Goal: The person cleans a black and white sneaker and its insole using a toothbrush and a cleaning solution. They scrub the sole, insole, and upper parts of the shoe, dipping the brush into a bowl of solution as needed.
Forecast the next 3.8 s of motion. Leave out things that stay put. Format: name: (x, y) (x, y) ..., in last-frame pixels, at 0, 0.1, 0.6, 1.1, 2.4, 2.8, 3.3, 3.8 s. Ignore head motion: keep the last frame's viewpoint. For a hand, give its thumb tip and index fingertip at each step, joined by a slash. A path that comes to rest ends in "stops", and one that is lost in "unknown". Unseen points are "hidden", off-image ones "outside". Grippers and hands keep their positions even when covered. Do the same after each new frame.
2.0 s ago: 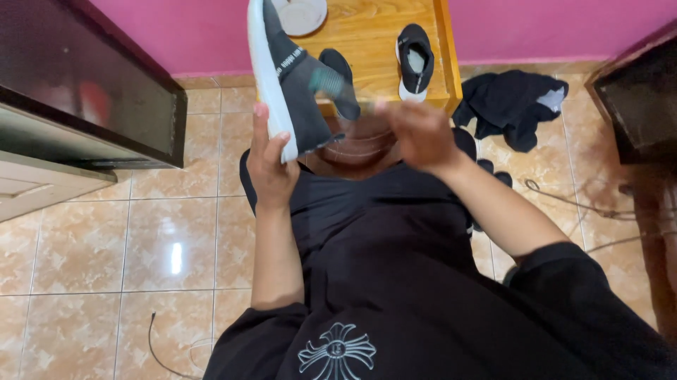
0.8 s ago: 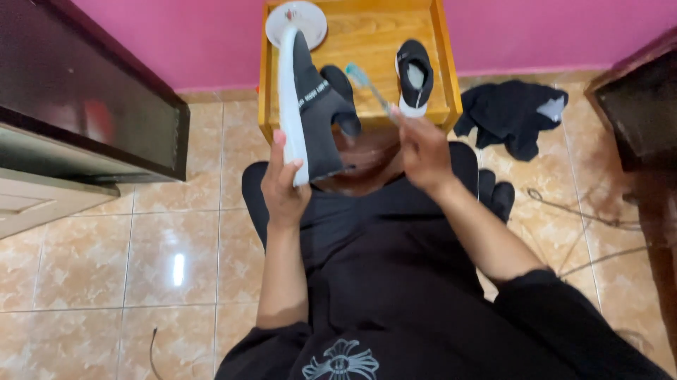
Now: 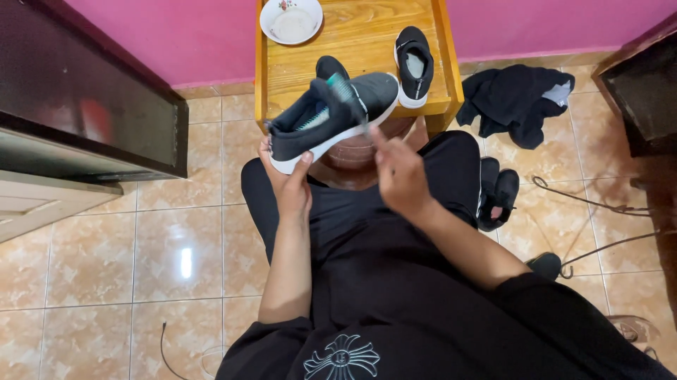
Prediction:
black sneaker with white sole: (330, 118) (333, 118) (324, 112) (322, 111) (340, 116) (320, 117) (324, 117) (349, 119)
toothbrush with teal bristles: (362, 114) (341, 131) (342, 142) (341, 140) (372, 97) (369, 128) (367, 129) (382, 112)
left hand: (308, 151)/(270, 132) (316, 151)/(275, 134) (295, 141)/(266, 134) (290, 139)/(276, 135) (349, 151)/(300, 135) (325, 147)/(281, 137) (302, 144)/(279, 139) (353, 162)/(322, 149)
right hand: (384, 149)/(369, 129) (380, 153)/(360, 135) (393, 155)/(367, 140) (383, 160)/(360, 142) (396, 133)/(383, 110) (394, 164)/(378, 139) (393, 166)/(378, 140) (401, 152)/(392, 121)

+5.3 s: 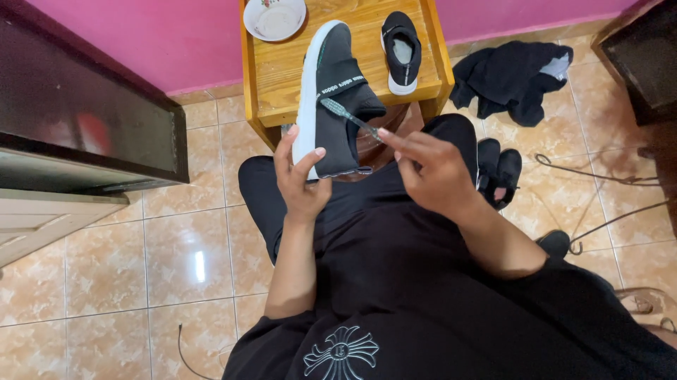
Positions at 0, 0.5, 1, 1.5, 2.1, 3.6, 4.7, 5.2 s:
black sneaker with white sole: (333, 101) (328, 103) (306, 98) (309, 99) (310, 110) (310, 116) (310, 106) (311, 109)
toothbrush with teal bristles: (362, 125) (378, 109) (375, 103) (363, 117) (354, 120) (372, 92) (366, 90) (369, 96)
left hand: (321, 154)/(323, 149) (317, 153)/(315, 148) (306, 149)/(275, 144) (315, 147)/(274, 141) (304, 149)/(263, 131) (294, 164)/(263, 156) (287, 153)/(256, 140) (284, 138)/(277, 131)
right hand: (404, 147)/(381, 134) (410, 138)/(391, 122) (405, 137)/(392, 116) (392, 145)/(375, 123) (385, 146)/(369, 123) (394, 121)/(376, 97) (395, 115)/(383, 99) (396, 124)/(383, 110)

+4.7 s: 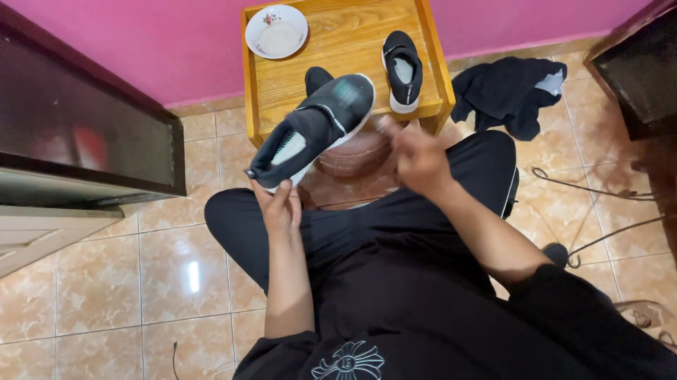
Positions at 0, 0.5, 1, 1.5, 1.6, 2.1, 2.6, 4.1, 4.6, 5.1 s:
black sneaker with white sole: (314, 129) (314, 131) (319, 130) (315, 129) (311, 126) (313, 126) (279, 119) (280, 180) stops
toothbrush with teal bristles: (370, 114) (373, 120) (365, 114) (387, 104) (377, 107) (375, 121) (393, 162) (305, 215) (308, 199) (300, 215)
left hand: (290, 176)/(260, 162) (287, 161)/(280, 153) (298, 160)/(273, 149) (307, 176)/(264, 157) (305, 176)/(263, 159) (306, 173)/(266, 162) (260, 142)/(230, 129) (272, 226)/(263, 213) (275, 222)/(263, 210) (273, 224)/(256, 208)
right hand: (399, 139)/(387, 124) (400, 147)/(387, 134) (393, 140)/(382, 128) (415, 138)/(396, 120) (414, 137)/(395, 118) (399, 140)/(392, 127) (410, 175)/(400, 160) (345, 218)/(323, 213) (345, 212)/(323, 204) (343, 220)/(321, 213)

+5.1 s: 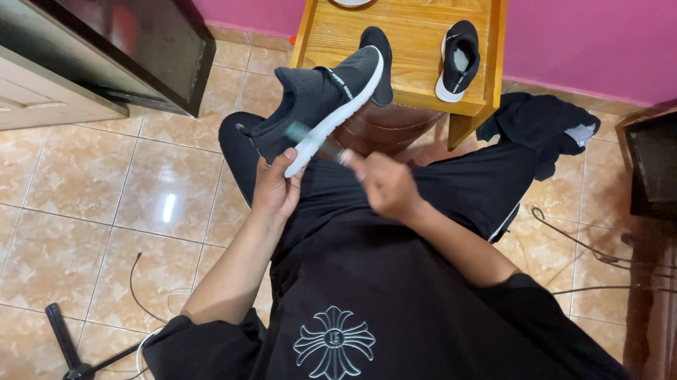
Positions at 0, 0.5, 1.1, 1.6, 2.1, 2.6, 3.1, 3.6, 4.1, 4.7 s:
black sneaker with white sole: (314, 110) (317, 112) (315, 110) (311, 109) (277, 116) (263, 122) (268, 125) (269, 121) stops
toothbrush with teal bristles: (328, 148) (330, 145) (356, 121) (335, 135) (405, 74) outside outside (367, 8) outside outside
left hand: (296, 150)/(285, 129) (300, 151)/(287, 132) (296, 151)/(281, 130) (290, 150)/(278, 133) (271, 152)/(237, 128) (257, 164)/(219, 139) (263, 163)/(231, 137) (260, 152)/(220, 128) (264, 153)/(237, 130) (267, 153)/(239, 128)
right hand: (367, 168)/(349, 153) (362, 165)/(351, 161) (375, 159)/(361, 145) (364, 163)/(353, 148) (410, 95)/(409, 73) (386, 16)/(386, 10) (383, 10)/outside (383, 25)/(374, 8) (388, 17)/outside (386, 6)/outside

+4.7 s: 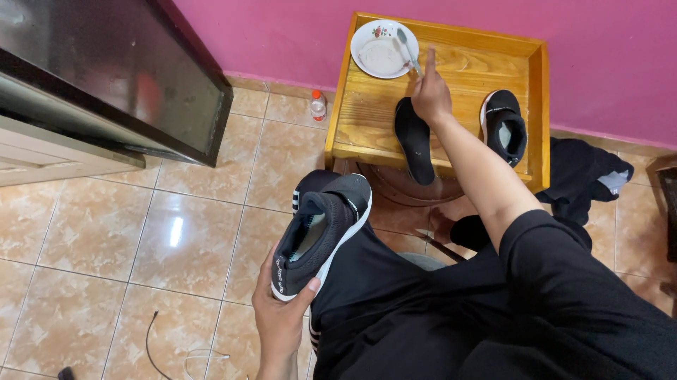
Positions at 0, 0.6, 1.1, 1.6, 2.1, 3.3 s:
black sneaker with white sole: (320, 234) (324, 237) (323, 235) (322, 235) (322, 235) (321, 221)
left hand: (317, 277)/(282, 242) (322, 280)/(289, 242) (320, 277)/(286, 240) (321, 277)/(285, 240) (319, 277)/(285, 240) (301, 252)/(284, 235)
right hand: (420, 76)/(432, 44) (423, 79)/(423, 51) (423, 80)/(424, 51) (417, 85)/(418, 54) (422, 84)/(429, 48) (416, 98)/(413, 78)

